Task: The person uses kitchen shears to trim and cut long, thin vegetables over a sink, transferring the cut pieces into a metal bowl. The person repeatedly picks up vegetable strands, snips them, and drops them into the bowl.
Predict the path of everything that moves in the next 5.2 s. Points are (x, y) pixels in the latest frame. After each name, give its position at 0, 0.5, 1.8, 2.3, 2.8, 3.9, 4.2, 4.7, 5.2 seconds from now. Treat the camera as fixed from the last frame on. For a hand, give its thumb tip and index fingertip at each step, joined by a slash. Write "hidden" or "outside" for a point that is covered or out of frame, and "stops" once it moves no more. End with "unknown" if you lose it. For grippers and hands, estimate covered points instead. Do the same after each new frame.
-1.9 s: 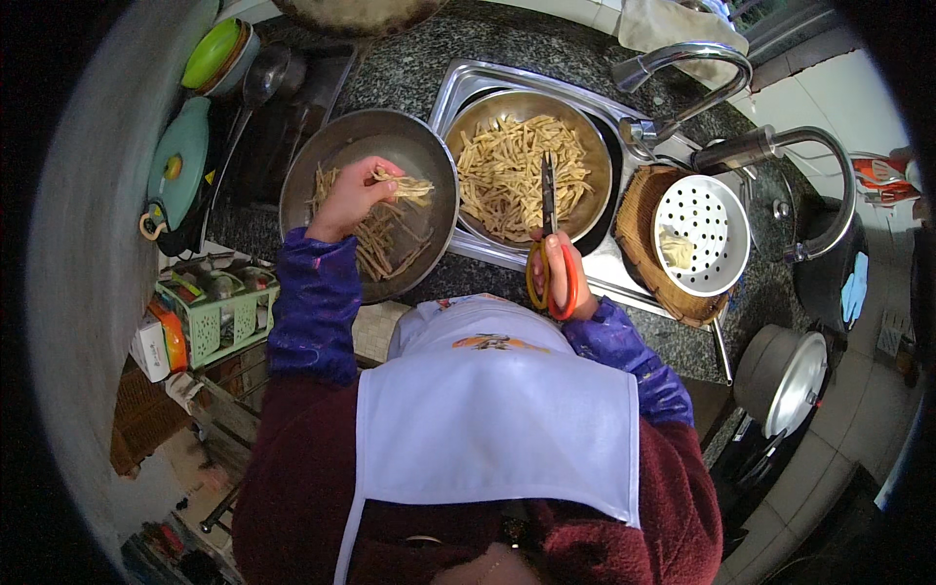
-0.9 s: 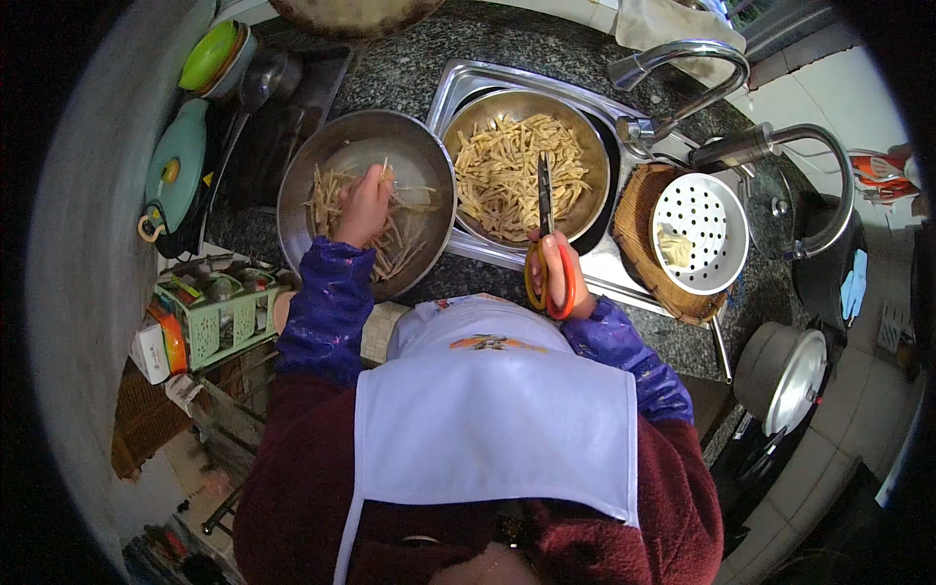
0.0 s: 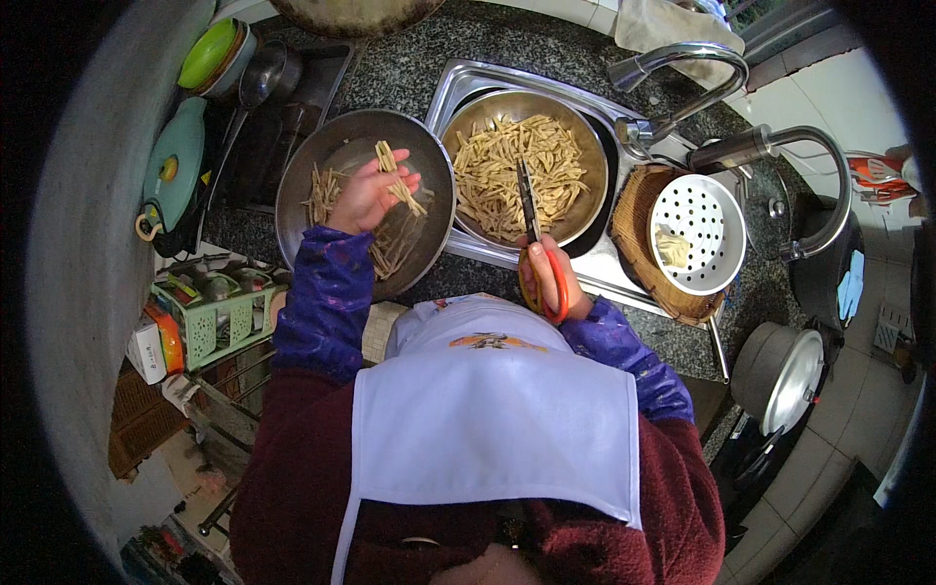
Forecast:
kitchen shears with red and yellow handles: (535, 238) (533, 240) (525, 245) (531, 244) (539, 240) (558, 234) (556, 232) (536, 240) (540, 238)
bunch of pale vegetable strands: (398, 178) (422, 206) (471, 186) (486, 178) (508, 157) (505, 163) hidden hidden hidden
left hand: (398, 170)/(406, 155) (428, 203)/(432, 189) (487, 179)/(488, 167) (506, 187)/(498, 172) (521, 174)/(518, 158) (516, 174)/(520, 177) (505, 143)/(517, 149) (510, 158)/(509, 145) (523, 190)/(521, 182)
right hand: (534, 245)/(520, 247) (529, 249)/(520, 250) (518, 259)/(514, 247) (520, 257)/(516, 246) (527, 245)/(530, 255) (549, 234)/(542, 243) (552, 235)/(538, 242) (538, 245)/(518, 244) (540, 243)/(522, 244)

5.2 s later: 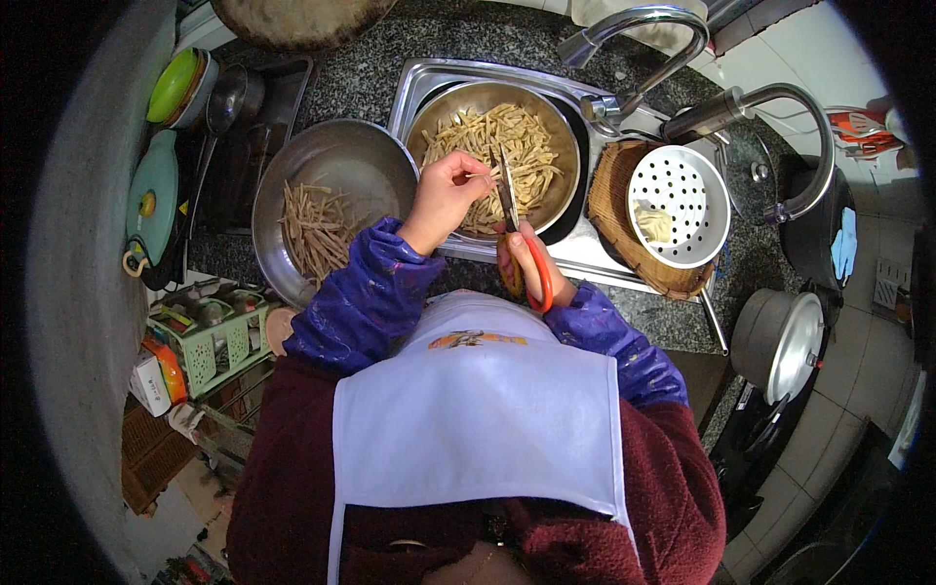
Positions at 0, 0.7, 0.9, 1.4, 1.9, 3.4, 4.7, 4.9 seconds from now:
kitchen shears with red and yellow handles: (513, 228) (536, 219) (533, 220) (521, 226) (489, 247) (523, 222) (511, 227) (509, 229)
pale vegetable strand: hidden hidden (390, 193) (387, 196) (432, 207) hidden hidden hidden
thin pale vegetable strand: hidden hidden hidden hidden hidden hidden (462, 222) (461, 193)
left hand: (489, 181)/(486, 174) (463, 169)/(460, 140) (378, 180)/(380, 169) (389, 200)/(391, 203) (445, 185)/(436, 188) (353, 211)/(352, 206) (467, 212)/(472, 214) (459, 190)/(462, 188)
right hand: (512, 233)/(497, 236) (538, 220)/(517, 227) (537, 219)/(514, 226) (518, 231)/(504, 240) (485, 265)/(477, 257) (524, 225)/(506, 236) (504, 234)/(499, 239) (501, 240)/(496, 241)

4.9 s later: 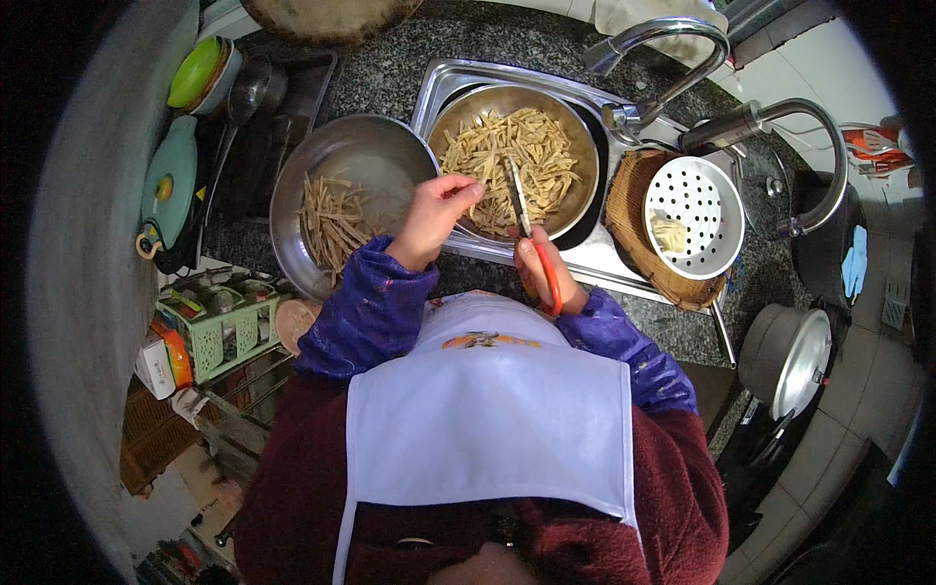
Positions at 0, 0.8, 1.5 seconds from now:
long pale vegetable strand: hidden (408, 222) (471, 202)
left hand: (479, 191)/(483, 189) (385, 224)/(380, 222) (469, 204)/(481, 212)
right hand: (518, 242)/(513, 244) (540, 228)/(525, 241) (504, 258)/(497, 246)

